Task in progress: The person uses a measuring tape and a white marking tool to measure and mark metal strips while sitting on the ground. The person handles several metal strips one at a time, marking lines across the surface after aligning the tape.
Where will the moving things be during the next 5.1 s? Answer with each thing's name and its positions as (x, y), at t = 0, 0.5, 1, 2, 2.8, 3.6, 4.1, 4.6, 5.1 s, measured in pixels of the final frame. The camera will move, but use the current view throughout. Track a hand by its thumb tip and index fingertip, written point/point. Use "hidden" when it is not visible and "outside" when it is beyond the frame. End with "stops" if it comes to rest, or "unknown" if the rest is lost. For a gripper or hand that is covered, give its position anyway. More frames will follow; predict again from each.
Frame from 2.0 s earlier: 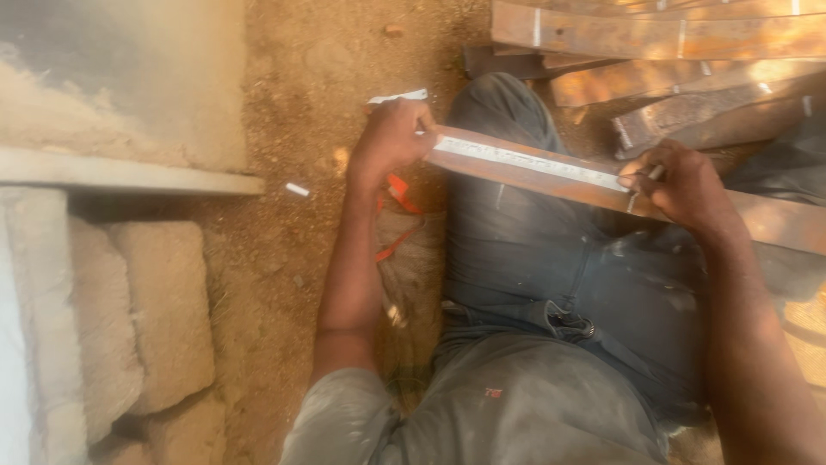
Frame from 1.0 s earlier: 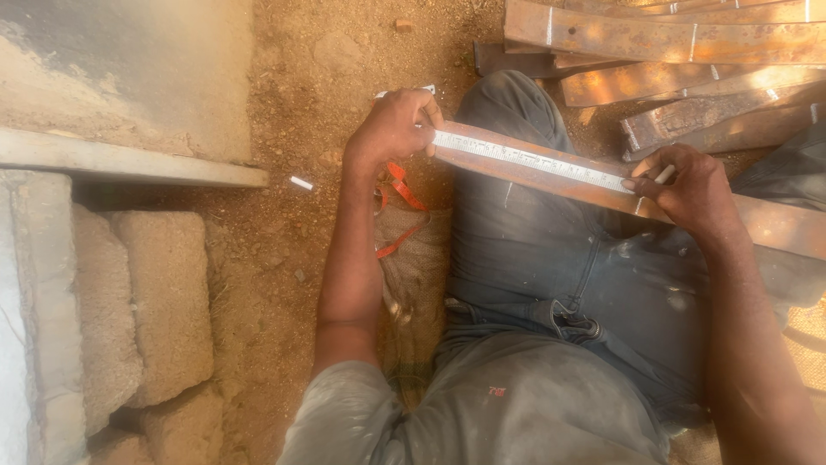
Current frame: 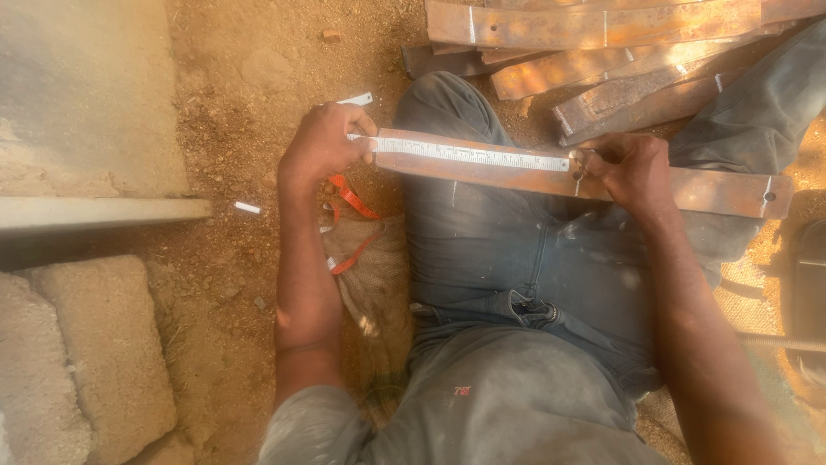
white and orange measuring tape: (441, 152) (445, 153) (439, 146) (250, 141) (263, 161) stops
small white chalk piece: (580, 155) (577, 169) (561, 214) (561, 218) (547, 257) (435, 202) (375, 212) (428, 79) (539, 135)
rusty curved metal strip with center hole: (578, 176) (578, 176) (578, 176) (578, 176) (569, 174) (577, 205) (555, 213) (556, 211) (569, 183)
left hand: (367, 152)/(372, 139) (369, 151)/(373, 136) (362, 139)/(368, 135) (198, 174)/(191, 170) (397, 185)/(391, 181) (393, 191)/(387, 182) (360, 213)/(385, 215) (375, 226)/(391, 237) (529, 187)/(527, 166)
right hand: (579, 152)/(586, 145) (575, 174)/(581, 172) (567, 215)/(569, 207) (567, 222)/(567, 210) (557, 258)/(551, 247) (446, 204)/(435, 194) (379, 212)/(376, 208) (437, 86)/(436, 82) (549, 132)/(543, 126)

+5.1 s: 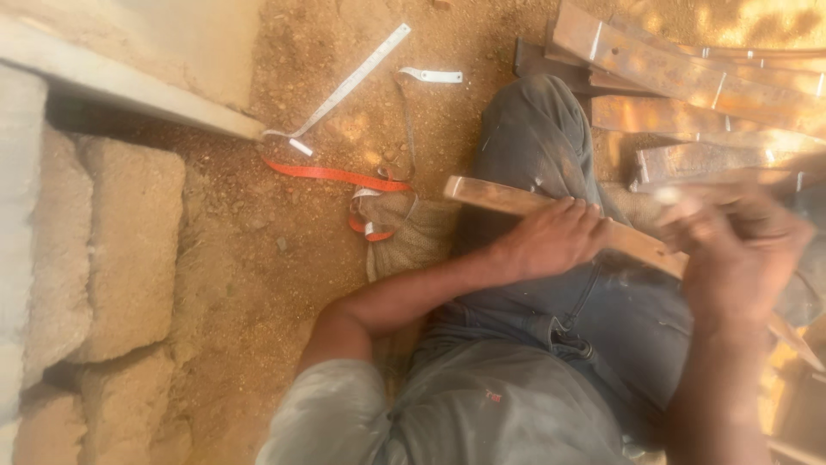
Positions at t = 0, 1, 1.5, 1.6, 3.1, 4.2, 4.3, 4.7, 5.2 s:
small white chalk piece: (669, 196) (575, 238) (536, 256) (548, 279) (666, 224) (708, 208) (722, 213) (806, 356) (708, 371)
rusty curved metal strip with center hole: (648, 251) (637, 267) (638, 253) (657, 255) (735, 85) (722, 97) stops
rusty metal strip with notched end: hidden outside outside outside outside outside outside (683, 199) (629, 293)
left hand: (597, 238)/(604, 217) (607, 230)/(596, 231) (578, 239)/(581, 220) (579, 250)/(619, 200) (675, 86)/(681, 76) outside outside (652, 182)/(629, 173) (635, 276)/(607, 258)
right hand: (681, 197)/(678, 189) (483, 205)/(490, 207) (548, 268)/(543, 251) (559, 284)/(557, 272) (669, 233)/(670, 219) (717, 216)/(706, 207) (735, 220)/(725, 208) (809, 369)/(807, 353) (724, 388)/(710, 383)

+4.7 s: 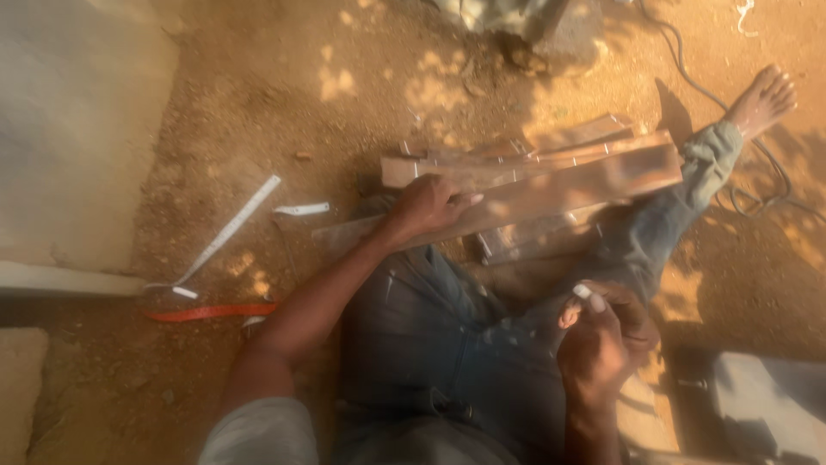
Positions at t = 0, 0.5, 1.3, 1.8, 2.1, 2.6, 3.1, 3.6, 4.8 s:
small white chalk piece: (582, 292) (561, 332) (554, 326) (581, 323) (584, 315) (565, 315) (574, 318) (592, 340) (569, 330)
rusty metal strip with notched end: (503, 205) (509, 292) (521, 297) (524, 300) (521, 293) (493, 283) (495, 283) (507, 285) (507, 285)
left hand: (478, 200)/(465, 198) (508, 276)/(486, 269) (505, 293)/(495, 295) (500, 295)/(516, 277) (498, 291)/(513, 271) (489, 292)/(498, 267) (485, 298)/(491, 258) (470, 244)/(465, 233) (238, 199)/(230, 195)
right hand: (588, 301)/(581, 289) (576, 342)/(565, 342) (564, 332)/(558, 336) (586, 330)/(582, 344) (593, 330)/(586, 338) (578, 324)/(573, 315) (585, 324)/(579, 318) (592, 338)/(589, 334) (569, 329)/(560, 348)

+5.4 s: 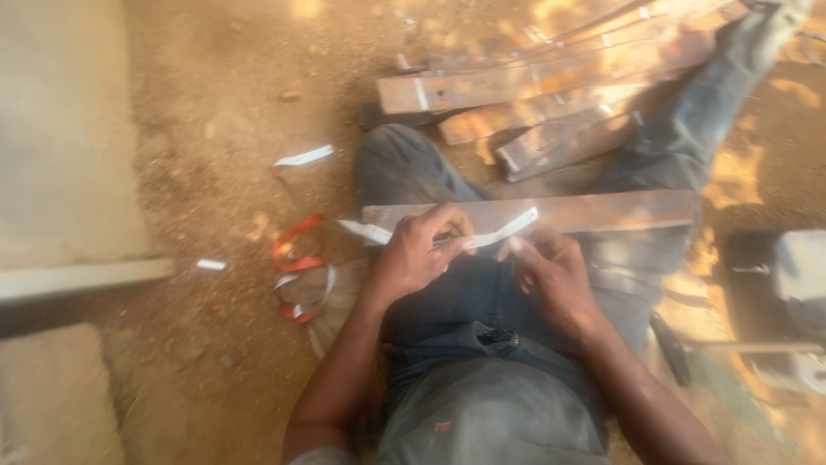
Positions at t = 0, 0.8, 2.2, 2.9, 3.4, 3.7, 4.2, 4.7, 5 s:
white and orange measuring tape: (480, 240) (504, 217) (506, 221) (506, 219) (498, 223) (487, 225) (470, 222) (496, 217) (431, 270)
small white chalk piece: (515, 243) hidden hidden hidden hidden hidden hidden (392, 195) (361, 203)
left hand: (468, 241)/(463, 231) (434, 217)/(431, 205) (393, 227)/(393, 227) (391, 222)/(392, 219) (375, 233)/(371, 226) (352, 230)/(353, 222) (348, 219)/(352, 216) (348, 225)/(350, 219) (346, 283)/(352, 289)
right hand: (515, 241)/(511, 244) (665, 211)/(674, 219) (656, 219)/(650, 214) (661, 215)/(651, 209) (661, 217)/(650, 211) (654, 219)/(646, 210) (630, 205)/(620, 188) (406, 205)/(398, 183) (366, 204)/(364, 199)

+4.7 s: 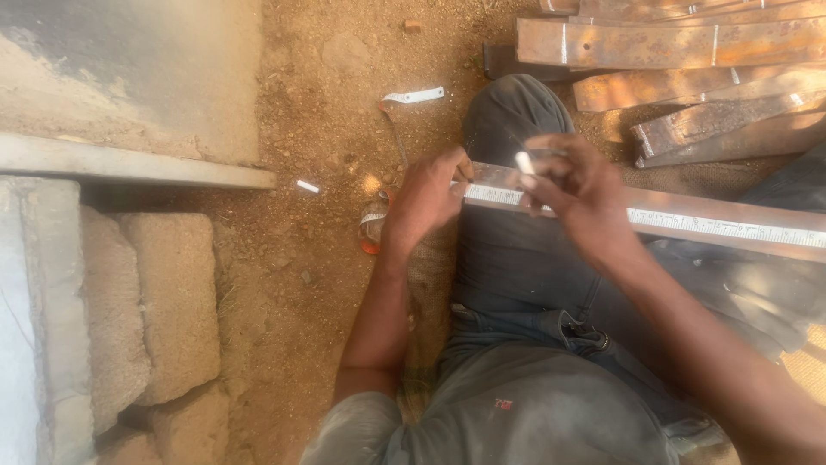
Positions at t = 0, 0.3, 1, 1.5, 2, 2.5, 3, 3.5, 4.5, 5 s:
white and orange measuring tape: (639, 217) (535, 253) (583, 241) (607, 238) (626, 241) (610, 255) (598, 218) (595, 189) (606, 188) (608, 190)
small white chalk piece: (525, 164) (484, 164) (482, 270) (733, 190) (683, 192) hidden hidden hidden hidden hidden
left hand: (461, 183)/(465, 178) (440, 240)/(445, 248) (458, 199)/(461, 202) (562, 246)/(548, 238) (596, 246)/(591, 240) (586, 233)/(582, 226) (470, 183)/(469, 183) (459, 159)/(459, 155) (463, 160)/(461, 155) (467, 165)/(459, 160)
right hand: (538, 179)/(535, 152) (489, 166)/(489, 161) (489, 261)/(492, 257) (737, 197)/(743, 194) (688, 199)/(694, 192) (652, 284)/(650, 264) outside outside (783, 211)/(788, 200) outside

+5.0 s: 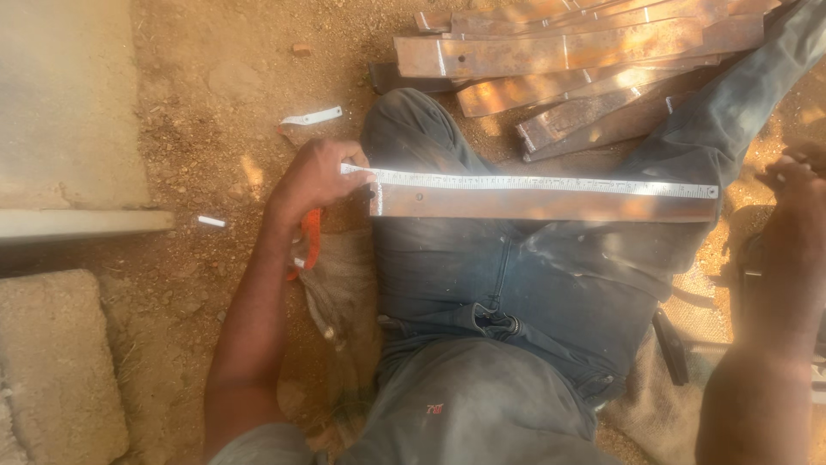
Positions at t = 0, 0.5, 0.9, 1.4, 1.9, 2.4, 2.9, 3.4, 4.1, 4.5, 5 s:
white and orange measuring tape: (497, 182) (508, 181) (492, 180) (501, 176) (502, 179) (493, 180) (410, 86) (221, 225) (254, 234) stops
small white chalk piece: hidden (564, 191) (573, 176) (577, 177) (550, 192) (548, 195) (559, 187) (553, 186) (571, 287) (567, 289) (563, 290)
rusty metal strip with notched end: (542, 204) (542, 204) (542, 204) (542, 204) (542, 204) (542, 204) (542, 204) (542, 204) (561, 207) (555, 200) (573, 188)
left hand: (366, 179)/(358, 175) (371, 177)/(364, 169) (362, 175)/(357, 173) (365, 174)/(360, 169) (368, 176)/(361, 171) (369, 174)/(359, 173) (265, 120)/(257, 121) (115, 231)/(79, 263) (524, 220)/(539, 178) (517, 201)/(513, 200) (532, 193)/(519, 197)
right hand: (757, 170)/(758, 161) (572, 192)/(581, 203) (574, 181)/(580, 179) (584, 181)/(586, 183) (554, 194)/(558, 187) (553, 201)/(556, 195) (565, 189)/(572, 185) (558, 195)/(558, 190) (582, 284)/(577, 278) (576, 295)/(571, 286) (575, 297)/(567, 286)

